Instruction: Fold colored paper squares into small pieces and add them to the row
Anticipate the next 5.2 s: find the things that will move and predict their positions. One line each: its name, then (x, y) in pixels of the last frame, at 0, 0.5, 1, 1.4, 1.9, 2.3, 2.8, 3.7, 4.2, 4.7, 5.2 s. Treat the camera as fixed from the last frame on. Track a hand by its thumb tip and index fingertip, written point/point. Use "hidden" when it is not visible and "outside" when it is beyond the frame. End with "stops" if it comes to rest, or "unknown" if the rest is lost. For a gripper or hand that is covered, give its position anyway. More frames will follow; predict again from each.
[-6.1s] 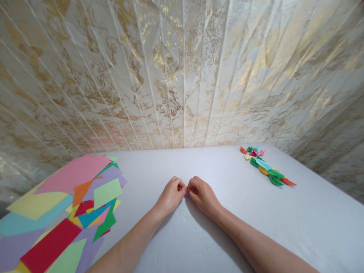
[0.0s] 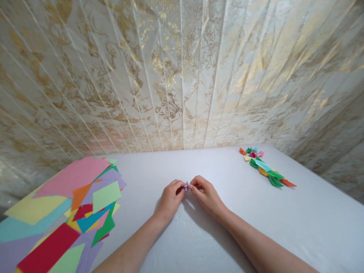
right hand: (191, 186)/(190, 190) (191, 185)/(191, 191) (191, 183)/(192, 190) (192, 184)/(190, 187) (191, 184)/(189, 187) (191, 185)/(188, 187) (192, 185)/(188, 187) (190, 186)/(191, 191) (191, 186)/(192, 190) (191, 186)/(192, 190) (194, 186)/(190, 181)

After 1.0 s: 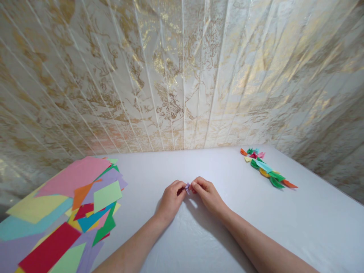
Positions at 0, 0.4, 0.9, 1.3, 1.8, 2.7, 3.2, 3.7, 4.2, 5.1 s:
left hand: (186, 190)/(190, 194) (186, 189)/(188, 192) (185, 189)/(188, 192) (185, 189)/(188, 192) (186, 188)/(188, 191) (186, 191)/(188, 196) (188, 190)/(190, 195) (188, 191)/(189, 196) (188, 188)/(189, 192) (183, 189)/(185, 182)
right hand: (192, 183)/(193, 191) (193, 184)/(191, 188) (192, 185)/(190, 187) (192, 185)/(189, 187) (192, 186)/(189, 188) (191, 187)/(192, 191) (192, 186)/(193, 191) (191, 187)/(193, 191) (195, 186)/(191, 182) (197, 187)/(193, 188)

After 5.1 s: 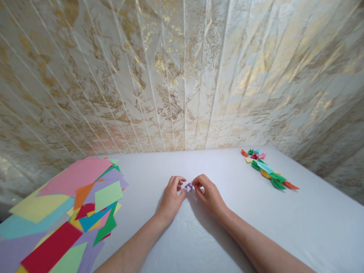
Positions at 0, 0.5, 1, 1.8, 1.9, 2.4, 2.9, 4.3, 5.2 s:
left hand: (183, 190)/(186, 182) (186, 191)/(190, 186) (188, 192)/(191, 189) (185, 189)/(187, 190) (184, 188)/(186, 189) (185, 189)/(187, 191) (184, 187)/(185, 189) (184, 188)/(186, 189) (185, 190)/(189, 192)

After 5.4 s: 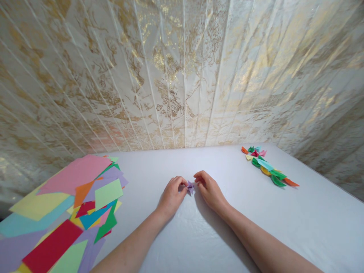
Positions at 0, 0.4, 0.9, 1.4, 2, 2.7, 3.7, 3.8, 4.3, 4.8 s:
small purple origami piece: (191, 187) (191, 188) (191, 186) (190, 187) (190, 188) (191, 184) (277, 154) (273, 154) (266, 157) (268, 156)
right hand: (201, 185)/(194, 180) (202, 189)/(195, 183) (199, 189)/(194, 184) (196, 187)/(194, 188) (195, 187)/(194, 188) (197, 185)/(195, 185) (282, 155)/(280, 156) (278, 155)/(276, 156) (270, 157)/(269, 158) (275, 151)/(271, 151)

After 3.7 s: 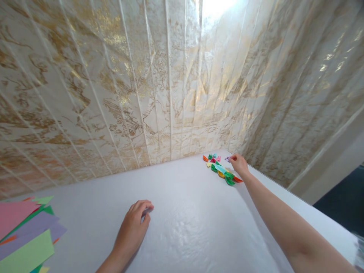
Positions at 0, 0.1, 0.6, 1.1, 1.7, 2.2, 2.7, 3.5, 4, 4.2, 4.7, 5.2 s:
small purple origami piece: (228, 159) (226, 160) (223, 162) (222, 162) (222, 162) (222, 162) (221, 163) (221, 163) (222, 162) (223, 162) (224, 162) (219, 156)
right hand: (230, 160)/(230, 161) (228, 160)/(228, 161) (224, 162)/(224, 163) (226, 158)/(224, 158) (231, 161)/(229, 163) (224, 161)/(224, 162) (223, 163)/(223, 164) (225, 162)/(224, 162) (225, 161)/(225, 162) (226, 160)/(226, 161) (224, 161)/(226, 161) (220, 157)/(220, 158)

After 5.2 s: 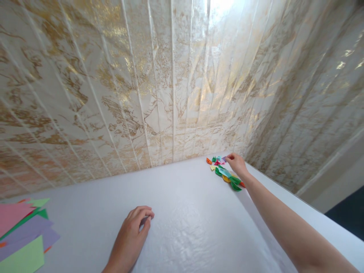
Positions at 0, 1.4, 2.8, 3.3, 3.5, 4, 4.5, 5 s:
small purple origami piece: (225, 159) (165, 229) (170, 222) (181, 205) (211, 170) (229, 164) stops
left hand: (149, 218)/(154, 218) (162, 232)/(164, 226) (164, 228)/(167, 233) (159, 226)/(163, 227) (159, 225)/(163, 227) (161, 226)/(164, 230) stops
right hand: (225, 160)/(225, 161) (174, 231)/(168, 235) (175, 222)/(174, 222) (187, 203)/(187, 201) (213, 172)/(215, 170) (231, 164)/(230, 162) (230, 166)/(229, 164) (233, 165)/(234, 164)

